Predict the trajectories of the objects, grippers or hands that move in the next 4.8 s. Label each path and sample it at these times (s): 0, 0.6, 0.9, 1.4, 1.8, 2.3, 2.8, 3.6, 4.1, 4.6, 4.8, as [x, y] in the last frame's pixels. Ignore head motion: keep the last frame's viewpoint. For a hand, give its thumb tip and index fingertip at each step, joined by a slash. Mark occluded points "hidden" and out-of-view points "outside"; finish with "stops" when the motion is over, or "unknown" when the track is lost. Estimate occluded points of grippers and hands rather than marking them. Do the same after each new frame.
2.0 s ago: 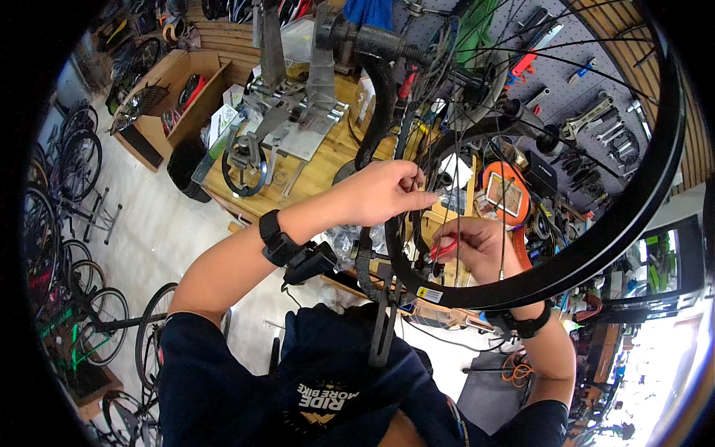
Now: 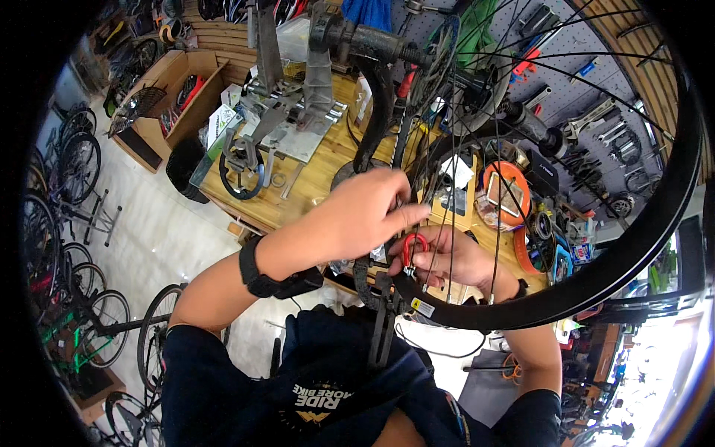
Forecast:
black spoked bicycle wheel: [508, 123] [512, 137] [506, 153] [498, 157] [481, 159] [436, 130] [414, 111] [398, 107] [397, 110] [435, 117] [448, 124]
red spoke wrench: [414, 249] [408, 252] [407, 246] [407, 244] [396, 228] hidden hidden [404, 243] [397, 230] stops
left hand: [424, 226]/[403, 207] [422, 250]/[418, 244] [415, 256]/[411, 244] [417, 246]/[420, 237] [411, 239]/[386, 233] [396, 242]/[409, 233] [413, 248]/[403, 234] [412, 249]/[407, 235] [417, 240]/[379, 232] [424, 185]/[409, 181] [416, 167]/[396, 155]
right hand: [412, 260]/[401, 257] [426, 204]/[417, 187] [418, 206]/[409, 198] [425, 203]/[415, 199] [428, 219]/[422, 208] [417, 210]/[412, 190] [437, 224]/[431, 215] [433, 244]/[424, 237] [424, 246]/[411, 240] [382, 232]/[400, 224] [388, 233]/[407, 233]

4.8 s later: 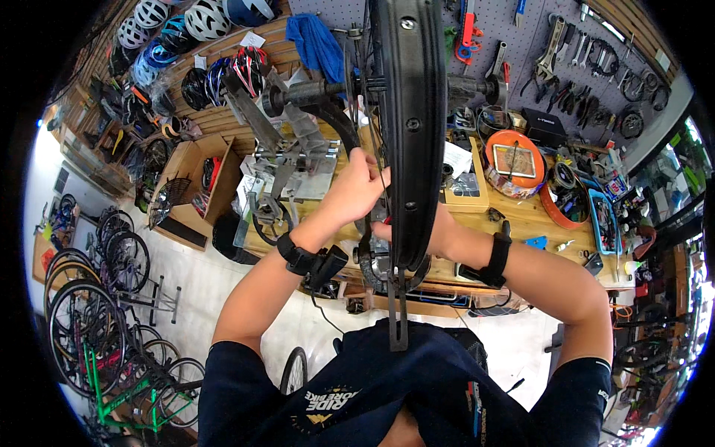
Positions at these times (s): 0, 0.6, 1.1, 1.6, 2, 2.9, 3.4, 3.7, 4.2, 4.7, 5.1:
black spoked bicycle wheel: [402, 123] [409, 112] [405, 93] [369, 112] [368, 126] [365, 129] [360, 134] [359, 134] [362, 129] [355, 133] [440, 136]
red spoke wrench: [387, 222] [391, 218] [386, 227] [382, 236] [389, 231] [400, 227] [392, 225] [392, 220] [399, 229] [392, 226] [404, 223]
left hand: [389, 168]/[375, 166] [395, 172]/[389, 175] [398, 172]/[392, 173] [387, 188]/[387, 182] [384, 186]/[387, 182] [391, 208]/[388, 189] [370, 206]/[377, 212] [373, 208]/[377, 211] [401, 223]/[392, 207] [392, 231]/[401, 220] [400, 232]/[408, 224]
right hand: [376, 228]/[398, 224] [385, 240]/[380, 231] [393, 233]/[387, 229] [387, 233]/[398, 231] [384, 227]/[393, 232] [403, 226]/[395, 224] [380, 238]/[395, 232] [381, 235]/[398, 222] [410, 233]/[399, 208] [402, 216]/[387, 191] [475, 207]/[468, 197]

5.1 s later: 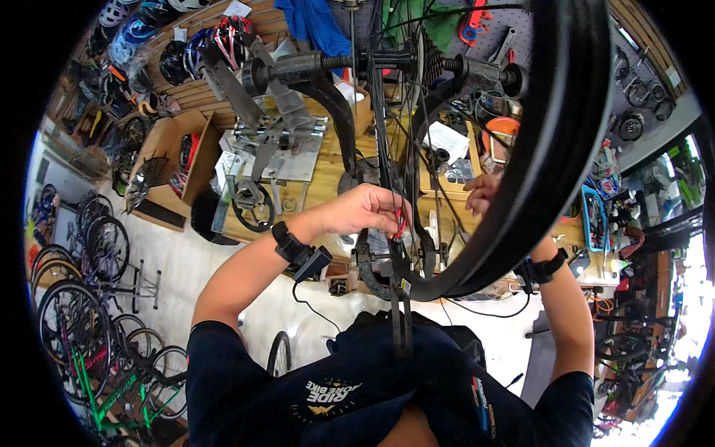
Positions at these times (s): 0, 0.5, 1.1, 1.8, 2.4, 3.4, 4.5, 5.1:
black spoked bicycle wheel: [469, 123] [469, 123] [469, 123] [469, 123] [344, 123] [339, 121] [410, 135] [385, 124]
red spoke wrench: [400, 220] [392, 214] [403, 219] [391, 210] [382, 203] [382, 200] hidden [398, 248]
left hand: [395, 231]/[404, 221] [403, 224]/[376, 229] [401, 233]/[414, 224] [418, 215]/[388, 216] [397, 212]/[376, 214] [381, 183]/[376, 166] [368, 145]/[379, 147] [372, 236]/[367, 231]
right hand: [474, 201]/[467, 189] [478, 223]/[473, 212] [498, 279]/[496, 268] [444, 210]/[441, 202] [399, 207]/[404, 207] [383, 206]/[395, 206] [431, 187]/[432, 216] [400, 238]/[397, 223]

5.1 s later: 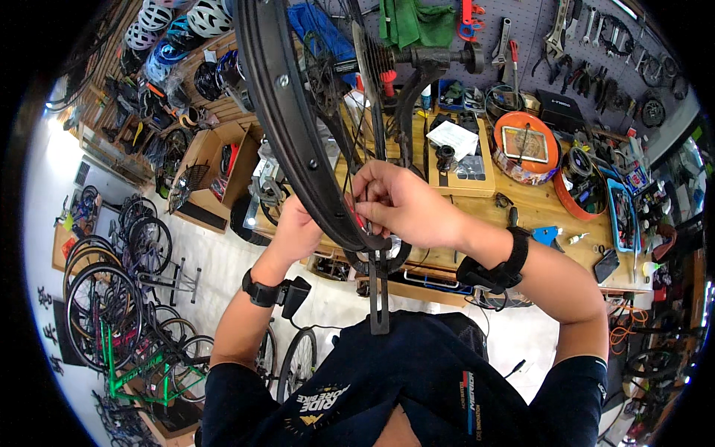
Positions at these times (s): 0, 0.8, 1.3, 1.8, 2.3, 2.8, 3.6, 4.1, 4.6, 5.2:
black spoked bicycle wheel: [318, 112] [315, 100] [311, 122] [311, 120] [306, 123] [310, 124] [315, 116] stops
red spoke wrench: [360, 218] [362, 321] [432, 224] [413, 208] [378, 201] [373, 204] [367, 202] [374, 203] stops
left hand: [344, 210]/[341, 206] [353, 323]/[353, 310] [345, 236]/[316, 138] [345, 241]/[356, 221] [351, 184]/[352, 161] [353, 170]/[365, 169] [378, 206]/[374, 197] [382, 207]/[378, 202] [371, 213]/[384, 201] [386, 213]/[392, 207]
right hand: [360, 209]/[359, 197] [377, 318]/[386, 289] [435, 218]/[430, 214] [421, 205]/[416, 200] [385, 201]/[379, 196] [370, 216]/[371, 203] [390, 201]/[391, 197] [414, 205]/[413, 203] [419, 206]/[417, 203] [420, 210]/[417, 205]

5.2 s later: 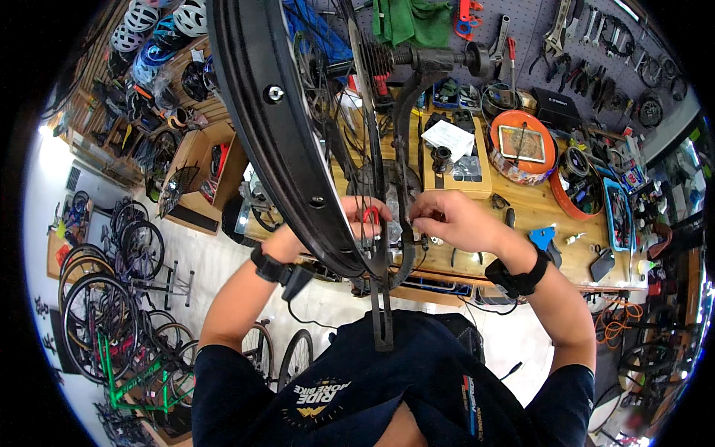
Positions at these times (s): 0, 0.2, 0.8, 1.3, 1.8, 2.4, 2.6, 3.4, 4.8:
black spoked bicycle wheel: [307, 123] [307, 123] [307, 123] [307, 123] [307, 123] [307, 123] [400, 107] [396, 101] [393, 123]
red spoke wrench: [371, 220] [369, 214] [374, 220] [378, 209] [378, 210] [379, 212] [382, 207] [377, 218] [373, 215]
left hand: [384, 228]/[389, 220] [381, 229]/[377, 225] [370, 233]/[392, 205] [398, 218]/[382, 206] [387, 230]/[394, 212] [394, 224]/[371, 221] [399, 219]/[374, 215] [374, 226]/[397, 211] [365, 210]/[370, 208]
right hand: [419, 223]/[416, 217] [425, 224]/[422, 218] [437, 227]/[436, 220] [440, 227]/[442, 220] [438, 235]/[437, 226] [413, 224]/[413, 215] [389, 214]/[392, 199] [434, 223]/[429, 210] [369, 225]/[380, 212]

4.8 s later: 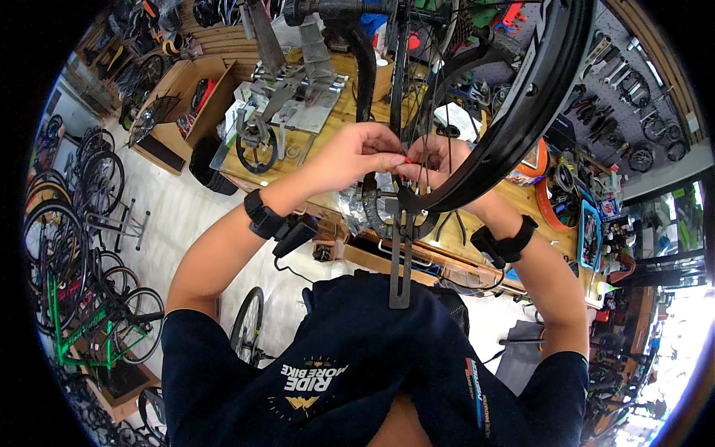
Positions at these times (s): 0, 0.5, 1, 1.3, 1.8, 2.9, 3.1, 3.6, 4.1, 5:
black spoked bicycle wheel: [475, 78] [456, 56] [455, 50] [446, 53] [457, 53] [485, 83] [487, 86] [465, 74] [459, 86] [459, 86]
red spoke wrench: [407, 162] [418, 160] [427, 170] [440, 177] [431, 173] [418, 164] [419, 162] [411, 174] [412, 157] [407, 150]
left hand: [402, 154]/[403, 154] [444, 125]/[426, 135] [444, 126]/[422, 139] [447, 126]/[419, 144] [442, 124]/[424, 140] [429, 165]/[410, 179] [432, 166]/[405, 177] [417, 174]/[426, 166] [451, 173]/[443, 146] [428, 175]/[418, 165]
right hand: [403, 170]/[413, 162] [413, 169]/[418, 167] [435, 151]/[435, 150] [442, 167]/[437, 166] [428, 165]/[419, 164] [430, 184]/[432, 167] [440, 186]/[438, 167] [464, 167]/[458, 162] [481, 188]/[477, 181] [478, 201]/[475, 194]

